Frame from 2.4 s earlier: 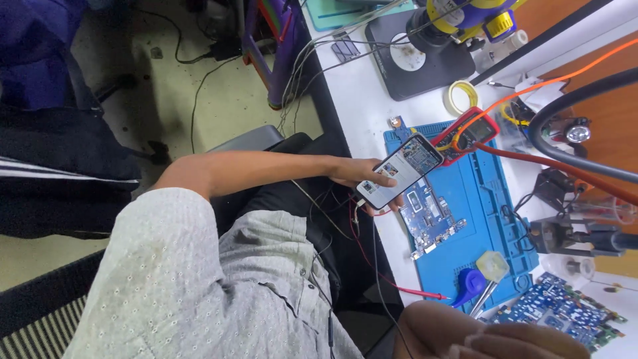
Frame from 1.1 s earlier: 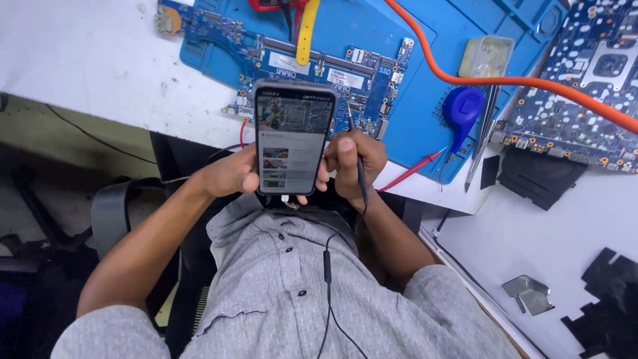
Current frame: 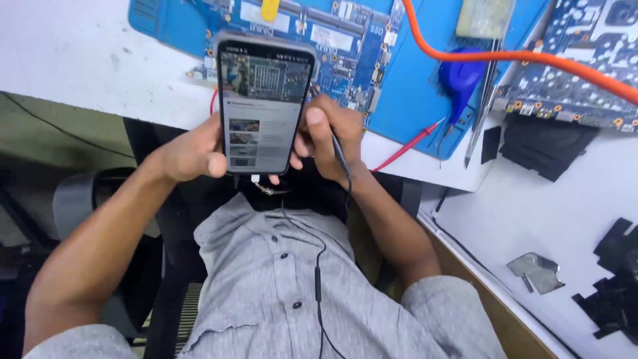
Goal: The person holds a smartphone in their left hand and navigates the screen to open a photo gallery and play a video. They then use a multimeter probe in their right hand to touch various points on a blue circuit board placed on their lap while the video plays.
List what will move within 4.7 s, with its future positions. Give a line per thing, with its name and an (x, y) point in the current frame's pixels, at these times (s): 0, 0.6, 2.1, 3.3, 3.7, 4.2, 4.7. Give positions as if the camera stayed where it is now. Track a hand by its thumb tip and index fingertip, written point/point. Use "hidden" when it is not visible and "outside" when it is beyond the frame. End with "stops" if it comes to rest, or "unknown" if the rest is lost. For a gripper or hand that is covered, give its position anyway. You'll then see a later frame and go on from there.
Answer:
smartphone: (262, 105) (249, 107) (244, 108) (245, 111) (248, 111) (249, 110) (254, 104)
black multimeter probe: (335, 145) (327, 146) (319, 143) (317, 145) (318, 147) (332, 151) (341, 147)
left hand: (221, 166)/(302, 129) (220, 172)/(286, 134) (222, 159)/(279, 117) (225, 156)/(279, 121) (229, 155)/(281, 124) (214, 154)/(287, 117) (221, 163)/(294, 104)
right hand: (311, 113)/(306, 136) (299, 116)/(300, 130) (285, 130)/(292, 118) (280, 137)/(287, 120) (284, 137)/(287, 121) (305, 150)/(288, 128) (316, 138)/(297, 128)

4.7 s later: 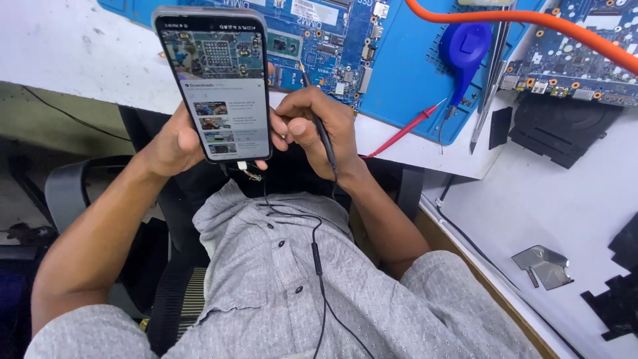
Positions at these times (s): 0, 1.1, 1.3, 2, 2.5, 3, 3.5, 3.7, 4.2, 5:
smartphone: (219, 86) (222, 93) (215, 97) (215, 91) (204, 92) (211, 89) (210, 87) (211, 87) (213, 87) (220, 100)
black multimeter probe: (322, 133) (326, 136) (327, 139) (324, 138) (318, 137) (313, 142) (314, 140) (316, 140) (318, 139) (312, 144)
left hand: (180, 148)/(270, 87) (138, 112)/(265, 93) (122, 95)/(263, 91) (146, 82)/(243, 80) (124, 81)/(244, 74) (116, 87)/(250, 81) (121, 86)/(253, 81) (121, 86)/(254, 81) (132, 77)/(254, 76) (155, 89)/(256, 87)
right hand: (292, 123)/(276, 113) (292, 126)/(285, 109) (294, 126)/(284, 108) (289, 124)/(288, 100) (283, 129)/(278, 104) (276, 136)/(270, 110) (278, 135)/(270, 111) (279, 133)/(272, 110) (283, 133)/(279, 104) (270, 138)/(275, 101)

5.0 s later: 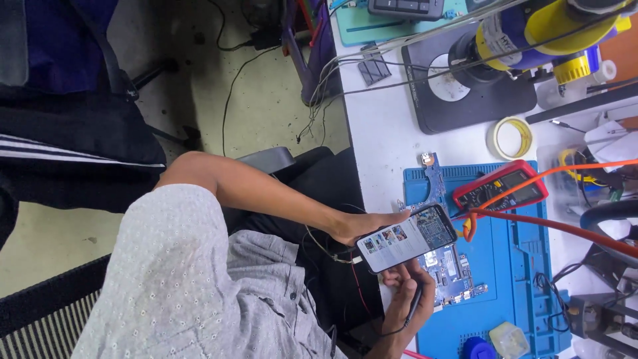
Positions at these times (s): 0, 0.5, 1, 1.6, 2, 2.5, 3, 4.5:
smartphone: (406, 238) (404, 238) (405, 240) (411, 232) (424, 236) stops
black multimeter probe: (415, 301) (412, 300) (411, 300) (416, 294) (421, 301) (406, 308) (407, 298) (378, 308)
left hand: (405, 211)/(414, 251) (406, 223)/(419, 247) (407, 229)/(417, 243) (411, 219)/(422, 239) (417, 212)/(429, 262) (414, 208)/(430, 249) (416, 210)/(432, 251) (414, 204)/(430, 249)
right hand: (411, 276)/(411, 264) (396, 277)/(407, 265) (397, 282)/(413, 261) (401, 283)/(415, 256) (416, 285)/(417, 267) (402, 284)/(395, 275) (404, 306)/(413, 271) (379, 282)/(371, 261)

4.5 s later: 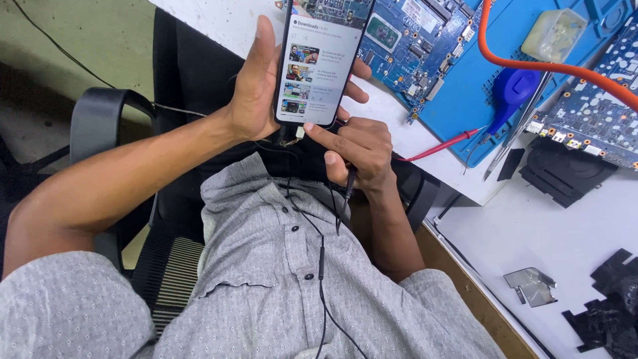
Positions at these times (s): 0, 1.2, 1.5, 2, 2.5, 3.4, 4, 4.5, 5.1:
smartphone: (322, 52) (320, 56) (319, 55) (320, 55) (331, 63) stops
black multimeter probe: (352, 174) (349, 176) (345, 174) (362, 179) (365, 173) (375, 170) (368, 166) stops
left hand: (260, 27)/(360, 50) (264, 28)/(361, 53) (262, 29)/(360, 52) (266, 31)/(360, 51) (277, 47)/(366, 54) (285, 53)/(365, 72) (287, 51)/(368, 82) (287, 52)/(363, 72) (287, 51)/(365, 74)
right hand: (333, 147)/(310, 128) (333, 146)/(308, 128) (328, 143)/(307, 125) (347, 149)/(323, 123) (351, 138)/(327, 113) (359, 140)/(341, 104) (356, 132)/(332, 104) (354, 136)/(339, 103) (350, 135)/(330, 106)

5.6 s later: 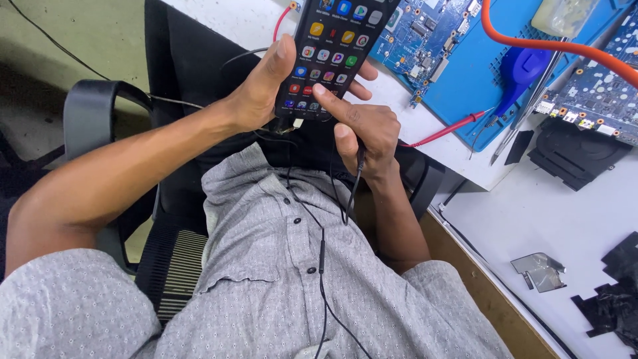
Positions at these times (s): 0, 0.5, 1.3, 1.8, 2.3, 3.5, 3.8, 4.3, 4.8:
black multimeter probe: (361, 157) (371, 165) (370, 162) (370, 162) (367, 161) (365, 160) (364, 161) (361, 161) (358, 160)
left hand: (285, 44)/(353, 41) (282, 43)/(369, 51) (282, 43)/(353, 39) (282, 45)/(366, 43) (284, 40)/(347, 49) (283, 40)/(351, 41) stops
right hand: (345, 124)/(325, 93) (359, 129)/(334, 101) (356, 125)/(330, 95) (355, 125)/(329, 95) (353, 124)/(329, 92) (350, 122)/(331, 92) (347, 124)/(331, 91) (342, 126)/(327, 90) (337, 129)/(323, 93)

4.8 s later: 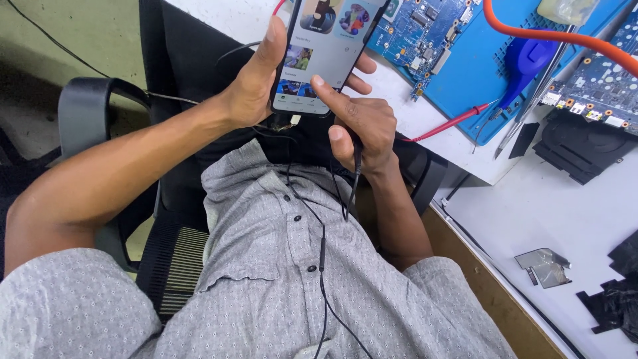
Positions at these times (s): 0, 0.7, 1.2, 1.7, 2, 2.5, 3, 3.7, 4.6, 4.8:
smartphone: (328, 40) (328, 39) (324, 38) (324, 39) (324, 39) (324, 39) (324, 40) (314, 37) stops
black multimeter probe: (358, 156) (357, 154) (360, 159) (368, 151) (371, 146) (367, 146) (367, 150) (366, 163) (365, 152) (366, 148)
left hand: (274, 30)/(353, 30) (274, 27)/(352, 32) (265, 17)/(365, 39) (265, 17)/(365, 40) (267, 19)/(356, 24) (268, 18)/(348, 19) (265, 19)/(364, 38) (257, 5)/(360, 20) (259, 7)/(361, 20) (258, 12)/(342, 9)
right hand: (336, 125)/(321, 86) (335, 124)/(325, 80) (341, 127)/(313, 106) (349, 114)/(325, 89) (358, 110)/(334, 81) (347, 113)/(336, 76) (349, 117)/(332, 87) (342, 128)/(317, 115) (340, 117)/(327, 87) (343, 115)/(338, 75)

